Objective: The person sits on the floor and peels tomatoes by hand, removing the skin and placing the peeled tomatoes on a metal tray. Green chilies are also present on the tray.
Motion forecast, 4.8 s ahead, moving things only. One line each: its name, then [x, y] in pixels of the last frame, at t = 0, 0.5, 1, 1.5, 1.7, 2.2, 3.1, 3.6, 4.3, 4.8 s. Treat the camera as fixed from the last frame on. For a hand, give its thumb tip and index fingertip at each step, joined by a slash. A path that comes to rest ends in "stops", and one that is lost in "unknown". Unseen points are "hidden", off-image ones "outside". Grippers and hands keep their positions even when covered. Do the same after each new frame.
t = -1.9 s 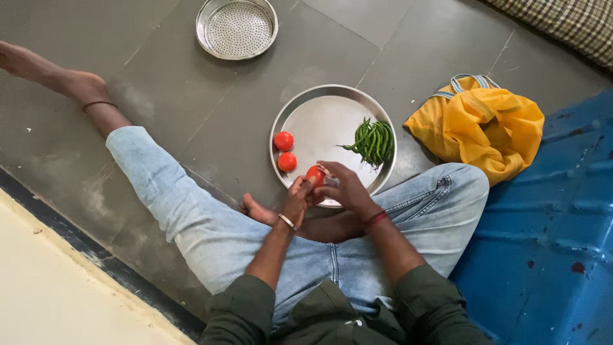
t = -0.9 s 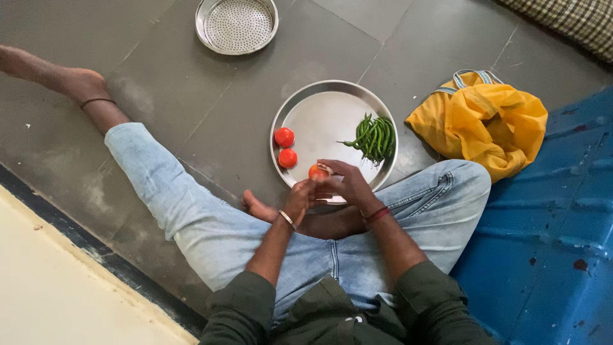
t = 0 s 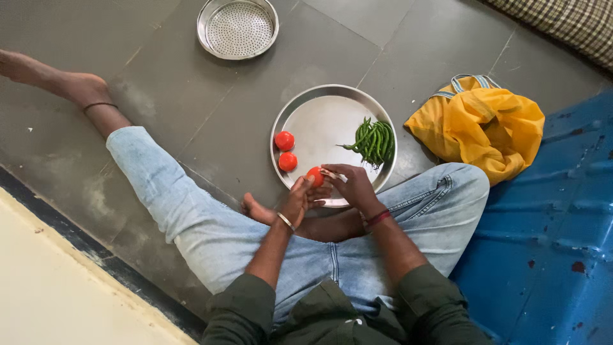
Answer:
right hand: [326, 179]/[324, 164] [316, 191]/[315, 167] [330, 175]/[324, 163] [317, 191]/[318, 165] [326, 181]/[323, 163] [316, 192]/[318, 160] [318, 188]/[322, 161] stops

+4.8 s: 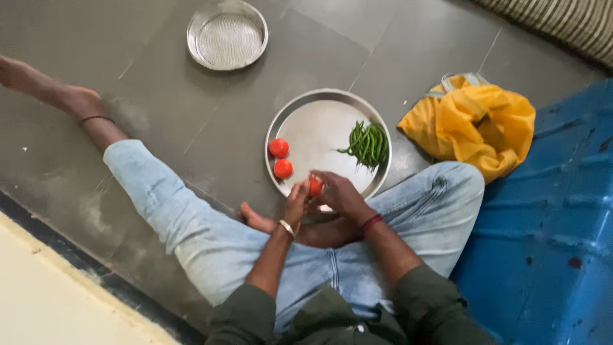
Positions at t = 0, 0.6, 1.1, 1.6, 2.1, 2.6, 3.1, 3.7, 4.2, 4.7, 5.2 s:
left hand: [304, 184]/[312, 186] [300, 185]/[308, 185] [303, 184]/[312, 183] [306, 187]/[311, 189] [299, 182]/[308, 181] [299, 182]/[310, 189] [304, 185]/[314, 198] [306, 187]/[316, 193] [298, 182]/[312, 191] [303, 182]/[312, 184] [306, 188]/[317, 194]
right hand: [315, 198]/[312, 171] [314, 202]/[310, 179] [313, 203]/[309, 178] [312, 199]/[311, 172] [309, 205]/[306, 175] [314, 189]/[312, 174] [307, 201]/[309, 172] [319, 183]/[316, 175] [310, 199]/[308, 176] stops

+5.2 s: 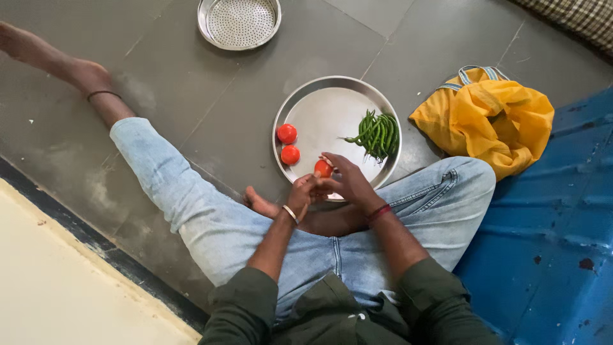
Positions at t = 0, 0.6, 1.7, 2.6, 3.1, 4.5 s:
left hand: [316, 173]/[326, 180] [308, 166]/[319, 168] [317, 172]/[324, 170] [322, 175]/[327, 181] [316, 169]/[327, 170] [316, 171]/[327, 171]
right hand: [321, 181]/[324, 155] [327, 169]/[326, 158] [321, 189]/[320, 158] [329, 176]/[325, 163] [320, 186]/[323, 160] [320, 195]/[322, 163]

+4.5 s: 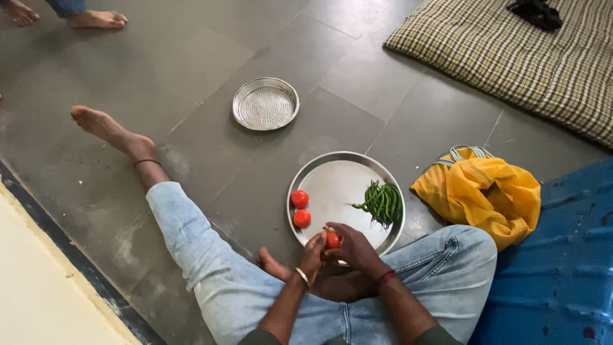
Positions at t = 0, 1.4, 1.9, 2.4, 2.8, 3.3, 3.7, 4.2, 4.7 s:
red-orange tomato: [331, 240] [331, 235] [355, 256] [335, 244] [331, 240] [331, 232] stops
left hand: [322, 232]/[333, 233] [328, 233]/[332, 232] [359, 242]/[357, 234] [330, 237]/[335, 235] [328, 236]/[332, 235] [327, 236]/[330, 237] [324, 232]/[333, 232] [319, 227]/[322, 229] [321, 230]/[330, 242]
right hand: [326, 254]/[328, 224] [341, 240]/[339, 223] [352, 260]/[350, 236] [333, 255]/[333, 228] [332, 246]/[332, 225] [332, 244]/[333, 217] [325, 252]/[326, 220] [331, 239]/[332, 220] [323, 250]/[325, 222]

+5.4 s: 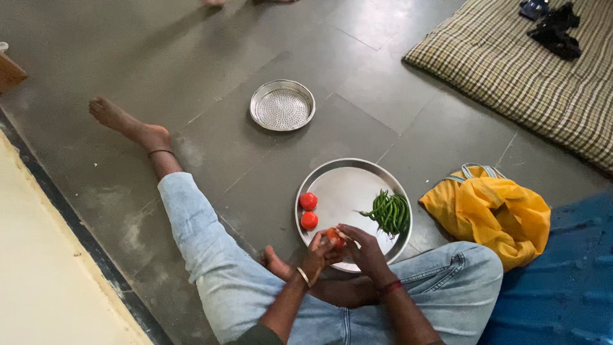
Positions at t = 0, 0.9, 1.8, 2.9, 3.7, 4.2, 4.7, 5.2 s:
red-orange tomato: [333, 239] [333, 239] [334, 239] [330, 236] [330, 234] [337, 230] [310, 187] [309, 184]
small beige rag: [342, 235] [340, 235] [335, 229] [335, 232] [332, 228] [338, 221] [318, 184] [356, 171]
left hand: [333, 239]/[334, 232] [326, 232]/[333, 239] [329, 233]/[337, 237] [329, 234]/[333, 234] [333, 239]/[338, 237] [327, 235]/[337, 245] stops
right hand: [345, 240]/[339, 227] [343, 245]/[339, 227] [332, 255]/[337, 224] [334, 251]/[334, 225] [337, 237]/[333, 222] [336, 237]/[339, 217] [319, 189]/[319, 178] [358, 170]/[359, 164]

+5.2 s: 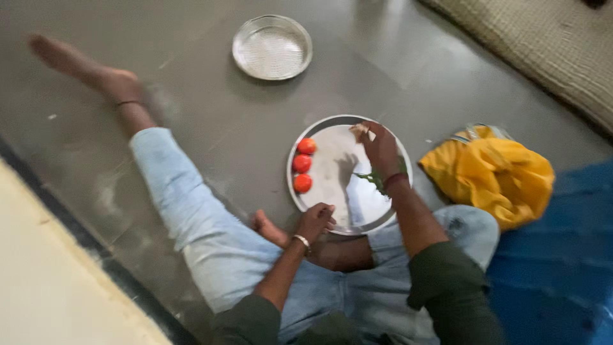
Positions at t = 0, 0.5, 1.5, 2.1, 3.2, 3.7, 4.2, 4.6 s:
red tomato: hidden hidden hidden hidden hidden [472, 176] [319, 212] [322, 226]
yellow cloth bag: [491, 176] [491, 176] [483, 166] [479, 166] [471, 166] [477, 171] stops
small beige rag: [360, 132] [498, 177] hidden hidden hidden hidden [349, 202] [341, 204]
left hand: [333, 208]/[333, 213] [331, 207]/[330, 210] [331, 211]/[332, 212] [332, 210]/[332, 212] [330, 212]/[330, 213] [325, 202]/[331, 207] [313, 200]/[323, 203] [327, 210]/[337, 209]
right hand: [362, 131]/[364, 125] [497, 169]/[497, 172] [501, 167]/[502, 165] [434, 178]/[438, 170] [455, 160]/[461, 155] [475, 181]/[484, 175] [351, 204]/[348, 186] [342, 214]/[345, 184]

